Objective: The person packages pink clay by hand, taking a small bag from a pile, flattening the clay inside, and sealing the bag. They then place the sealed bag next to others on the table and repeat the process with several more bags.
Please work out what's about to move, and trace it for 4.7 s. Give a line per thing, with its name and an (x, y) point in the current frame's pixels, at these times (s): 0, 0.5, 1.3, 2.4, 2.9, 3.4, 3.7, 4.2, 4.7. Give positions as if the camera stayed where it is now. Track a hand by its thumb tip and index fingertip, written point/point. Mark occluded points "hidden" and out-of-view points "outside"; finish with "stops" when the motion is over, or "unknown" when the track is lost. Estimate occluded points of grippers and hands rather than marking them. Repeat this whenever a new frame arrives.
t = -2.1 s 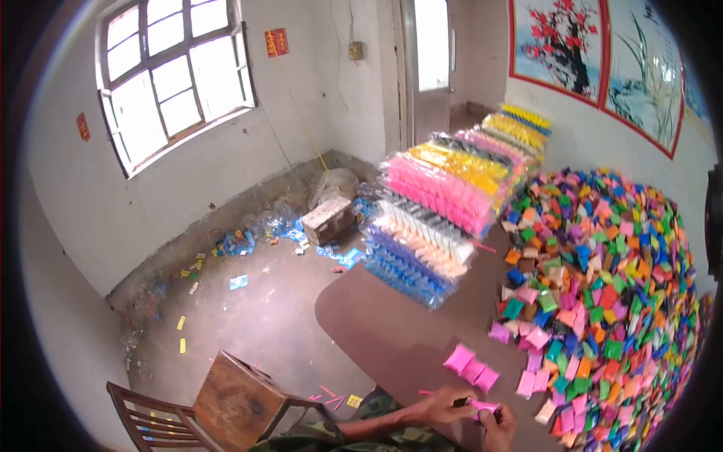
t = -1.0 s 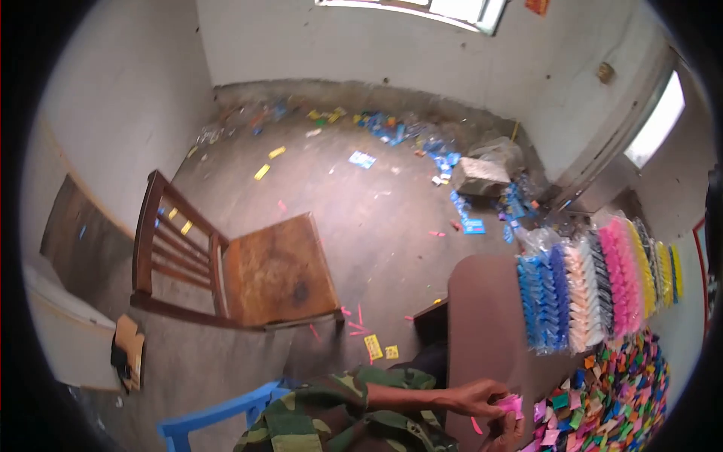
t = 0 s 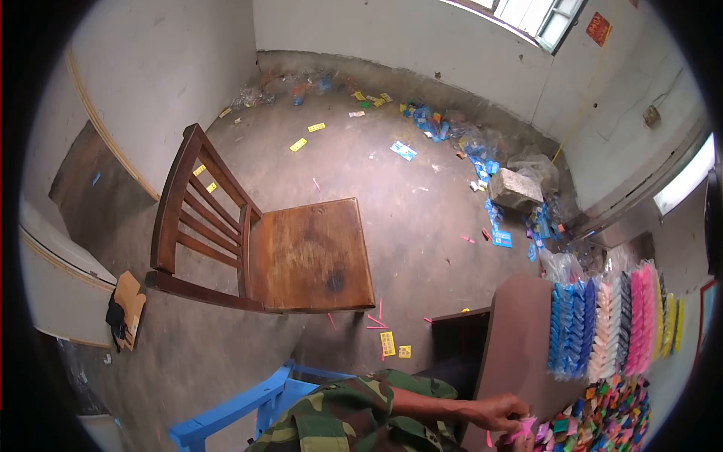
small bag of pink clay: (521, 432) (519, 443) outside outside outside outside outside outside outside
left hand: (515, 426)/(517, 421) (513, 443)/(509, 436) (520, 451)/(511, 448) outside outside outside outside outside outside
right hand: (529, 431)/(523, 427) (515, 451)/(506, 451) outside outside outside outside outside outside outside

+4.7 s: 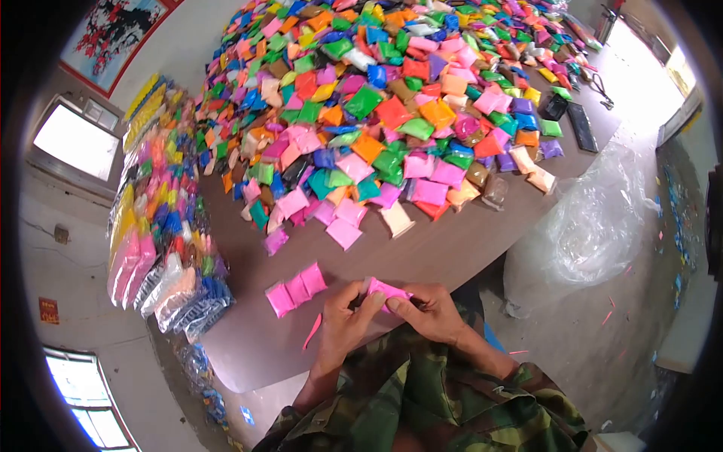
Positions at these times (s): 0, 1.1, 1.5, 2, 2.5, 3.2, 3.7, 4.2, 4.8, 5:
small bag of pink clay: (387, 293) (359, 300) (366, 300) (365, 304) (369, 313) (374, 309) (372, 315) (376, 283) stops
left hand: (379, 296)/(379, 292) (350, 303)/(351, 300) (359, 306)/(356, 301) (356, 310)/(356, 304) (359, 309)/(359, 306) (358, 312)/(360, 309) (358, 311)/(360, 308) (356, 310)/(351, 299) (383, 312)/(380, 293) (384, 312)/(380, 292)
right hand: (391, 305)/(386, 298) (365, 307)/(361, 297) (370, 305)/(366, 299) (369, 310)/(364, 307) (370, 320)/(368, 313) (375, 316)/(371, 307) (372, 322)/(368, 314) (385, 300)/(380, 281) (393, 296)/(388, 285) (392, 294)/(388, 284)

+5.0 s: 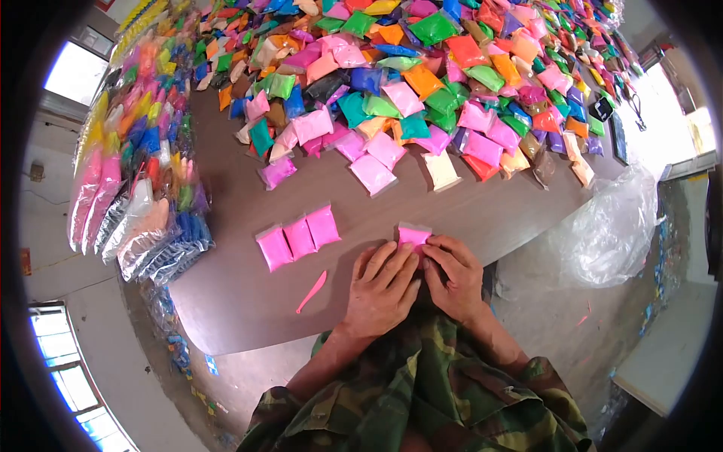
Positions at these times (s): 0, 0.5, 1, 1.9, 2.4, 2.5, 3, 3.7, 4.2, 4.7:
small bag of pink clay: (413, 241) (410, 243) (408, 246) (406, 244) (405, 245) (406, 246) (407, 250) (397, 238) (297, 234) (296, 236)
left hand: (412, 280)/(413, 255) (416, 272)/(414, 249) (411, 281)/(408, 258) (407, 272)/(411, 253) (403, 283)/(405, 263) (403, 282)/(405, 262) (338, 294)/(334, 281) (272, 291)/(267, 282) stops
right hand: (427, 260)/(426, 247) (430, 256)/(428, 243) (426, 265)/(416, 242) (420, 257)/(418, 243) (419, 260)/(416, 245) (419, 259)/(416, 244) (411, 274)/(405, 256) (399, 259)/(395, 243) (308, 254)/(292, 243) (304, 256)/(289, 242)

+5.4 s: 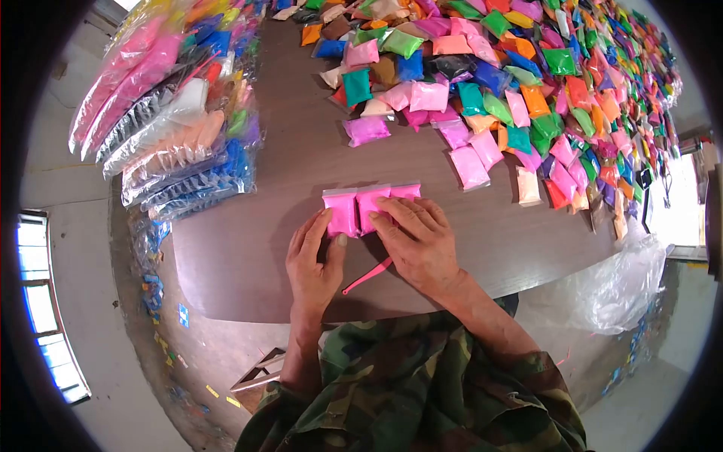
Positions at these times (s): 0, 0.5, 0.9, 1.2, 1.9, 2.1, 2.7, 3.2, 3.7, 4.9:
small bag of pink clay: (563, 181) (563, 181) (563, 181) (563, 181) (563, 181) (563, 181) (566, 203) (524, 229) (483, 258) (487, 253)
left hand: (341, 237)/(327, 212) (337, 235)/(323, 210) (336, 237)/(318, 213) (325, 230)/(312, 212) (318, 228)/(309, 211) (316, 226)/(311, 211) (312, 226)/(307, 212) (317, 245)/(310, 228) (479, 258)/(472, 250) (489, 263)/(487, 254)
right hand: (387, 233)/(377, 215) (384, 235)/(377, 215) (447, 216)/(450, 198) (530, 202)/(541, 190) (537, 207)/(549, 194) (560, 196)/(576, 185) (571, 210)/(576, 201) (533, 235)/(528, 229) (494, 273)/(496, 251) (509, 261)/(507, 246)

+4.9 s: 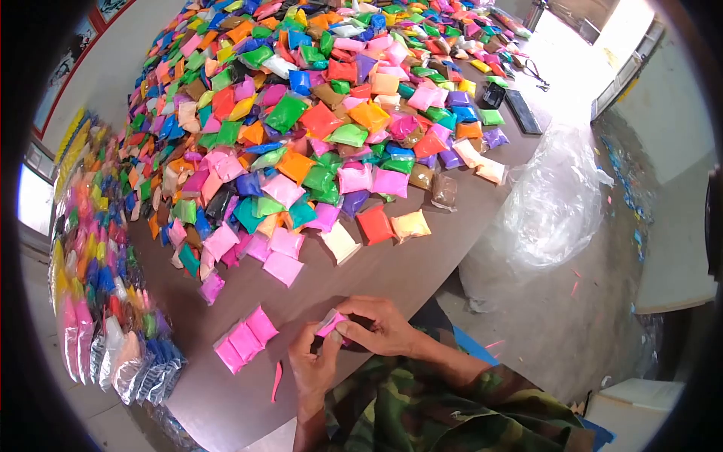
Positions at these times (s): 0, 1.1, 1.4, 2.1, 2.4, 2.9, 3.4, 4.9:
small bag of pink clay: (332, 324) (337, 311) (339, 310) (339, 326) (339, 328) (338, 320) (338, 311) (339, 322)

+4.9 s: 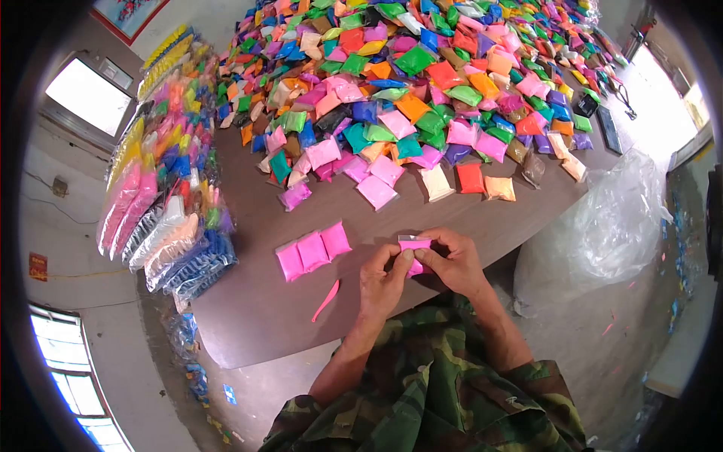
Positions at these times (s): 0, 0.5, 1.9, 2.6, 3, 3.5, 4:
left hand: (409, 253)/(406, 253) (407, 253)/(404, 250) (405, 254)/(400, 253) (409, 260)/(404, 250) (411, 268)/(407, 254) (410, 260)/(405, 255) (344, 291)/(333, 281)
right hand: (417, 251)/(415, 239) (418, 251)/(415, 244) (416, 253)/(416, 245) (417, 266)/(415, 255) (424, 267)/(420, 255) (420, 268)/(419, 256) (428, 261)/(431, 243)

